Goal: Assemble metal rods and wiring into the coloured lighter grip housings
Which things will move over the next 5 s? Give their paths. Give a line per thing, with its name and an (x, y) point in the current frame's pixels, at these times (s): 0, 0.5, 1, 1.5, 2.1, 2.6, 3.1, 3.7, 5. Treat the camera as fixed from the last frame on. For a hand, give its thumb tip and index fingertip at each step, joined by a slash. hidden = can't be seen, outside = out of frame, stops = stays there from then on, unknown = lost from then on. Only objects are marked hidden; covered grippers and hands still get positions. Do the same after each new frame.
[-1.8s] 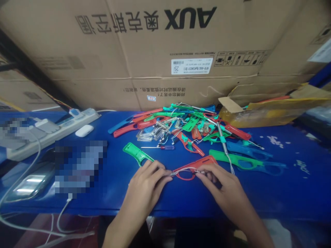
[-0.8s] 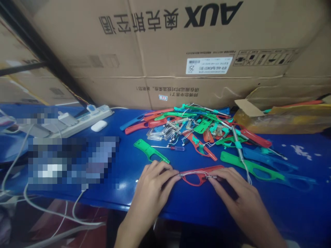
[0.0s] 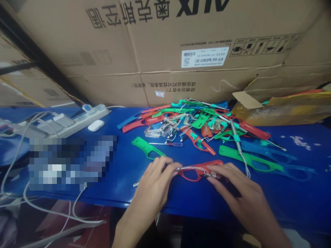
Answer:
green lighter grip housing: (148, 148) (148, 148) (148, 148) (148, 148) (148, 148) (146, 142) (145, 145) (144, 136) (144, 136)
left hand: (174, 173)/(182, 167) (175, 173)/(182, 171) (177, 174)/(180, 168) (177, 175)/(180, 173) (177, 166)/(178, 166) (178, 166)/(179, 167) (177, 168)/(179, 171) (176, 169)/(178, 170) (175, 169)/(177, 167)
right hand: (212, 178)/(207, 170) (211, 179)/(205, 173) (210, 178)/(206, 175) (208, 178)/(207, 177) (212, 177)/(206, 176) (211, 176)/(205, 175) (213, 174)/(200, 172) (212, 175)/(199, 167) (207, 178)/(204, 162)

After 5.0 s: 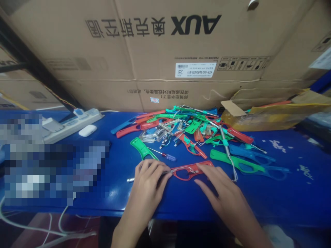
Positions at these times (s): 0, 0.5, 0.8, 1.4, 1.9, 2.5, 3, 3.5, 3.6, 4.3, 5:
metal rod with green collar and wires: (168, 173) (158, 174) (156, 175) (156, 175) (156, 175) (156, 175) (156, 175) (156, 175) (156, 175) hidden hidden
small green plastic trigger: (191, 147) (191, 147) (191, 147) (191, 147) (191, 147) (195, 146) (196, 144) (185, 165) (186, 166) (184, 166) (184, 165)
left hand: (170, 173)/(171, 172) (166, 173)/(167, 162) (151, 134)/(152, 136) (158, 119)/(154, 123) (185, 142)/(190, 142) (195, 141)/(197, 144) (193, 144)/(199, 143) (184, 158)/(185, 163) (185, 159)/(186, 166) (181, 162)/(179, 165) (176, 161)/(176, 167)
right hand: (200, 181)/(197, 166) (200, 181)/(197, 166) (200, 177)/(197, 163) (214, 128)/(208, 125) (206, 139)/(200, 137) (200, 145)/(196, 138) (200, 142)/(201, 144) (201, 182)/(199, 168) (199, 177)/(202, 168) (198, 173)/(201, 165) (197, 173)/(200, 165)

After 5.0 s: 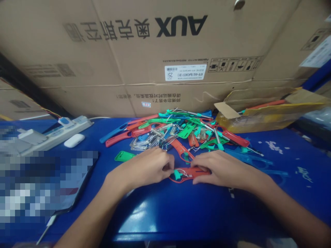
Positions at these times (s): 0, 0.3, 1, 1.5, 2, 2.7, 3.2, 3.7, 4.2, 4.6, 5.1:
left hand: (169, 172)/(169, 177) (174, 173)/(170, 176) (177, 172)/(173, 175) (177, 170)/(175, 173) (177, 170)/(175, 173) (178, 170)/(178, 174) (176, 169)/(177, 173) (178, 171)/(176, 172) (177, 172)/(176, 172) (180, 174)/(176, 172) (182, 174)/(177, 171)
right hand: (192, 184)/(195, 173) (193, 184)/(196, 173) (192, 184)/(195, 173) (192, 183)/(199, 174) (192, 182)/(198, 173) (191, 182)/(200, 175) (192, 181)/(202, 174) (191, 182)/(202, 174) (192, 182)/(201, 174) stops

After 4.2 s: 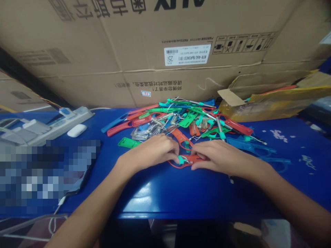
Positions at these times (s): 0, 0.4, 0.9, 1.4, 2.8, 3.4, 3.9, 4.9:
red lighter grip housing: (190, 160) (190, 160) (190, 160) (187, 160) (185, 161) stops
right hand: (191, 168)/(200, 161) (191, 168)/(200, 162) (190, 168)/(199, 161) (191, 162)/(192, 163) (189, 163)/(191, 165) (190, 162)/(193, 165) (188, 163)/(191, 165) (185, 164)/(186, 165)

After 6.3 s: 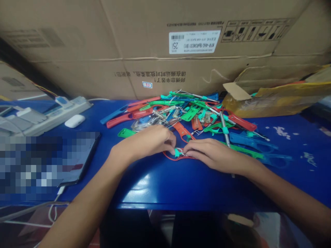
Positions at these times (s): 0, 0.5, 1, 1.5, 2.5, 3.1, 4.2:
red lighter grip housing: (184, 154) (184, 154) (185, 153) (185, 154) (188, 154) (192, 155) (195, 157)
metal rod with green collar and wires: hidden hidden (151, 150) (152, 150) (155, 151) (162, 151) (175, 151)
small green plastic trigger: (177, 152) (178, 152) (179, 152) (180, 153) (183, 155) (186, 154) (188, 156)
left hand: (174, 151)/(172, 153) (175, 150)/(172, 151) (170, 144)/(165, 142) (171, 148)/(172, 152) (169, 151)/(167, 152) (173, 152)/(176, 152) (175, 154)/(176, 154)
right hand: (187, 156)/(184, 157) (187, 160)/(187, 158) (191, 159)/(178, 149) (191, 158)/(179, 151) (194, 157)/(179, 153) (187, 151)/(186, 150) (195, 152)/(191, 152)

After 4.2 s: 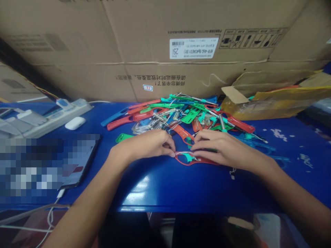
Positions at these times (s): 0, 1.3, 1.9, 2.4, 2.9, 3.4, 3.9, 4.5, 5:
red lighter grip housing: (195, 158) (192, 157) (192, 157) (192, 156) (188, 154) (191, 152) stops
metal rod with green collar and wires: (176, 153) (176, 153) (177, 153) (169, 153) (160, 153) (152, 154) stops
small green plastic trigger: (188, 158) (187, 157) (187, 155) (187, 154) (183, 153) stops
left hand: (175, 156)/(176, 156) (175, 155)/(178, 153) (174, 154)/(177, 158) (174, 154)/(180, 158) (170, 154)/(171, 155) (166, 122)/(163, 127) (166, 126)/(160, 130) (155, 129)/(154, 128) (148, 117)/(149, 117)
right hand: (195, 154)/(192, 154) (192, 160)/(192, 160) (192, 159)/(189, 158) (191, 157)/(187, 157) (188, 156)/(186, 153) (208, 126)/(201, 125) (231, 108)/(225, 111) (233, 108)/(227, 110) (265, 113)/(266, 118)

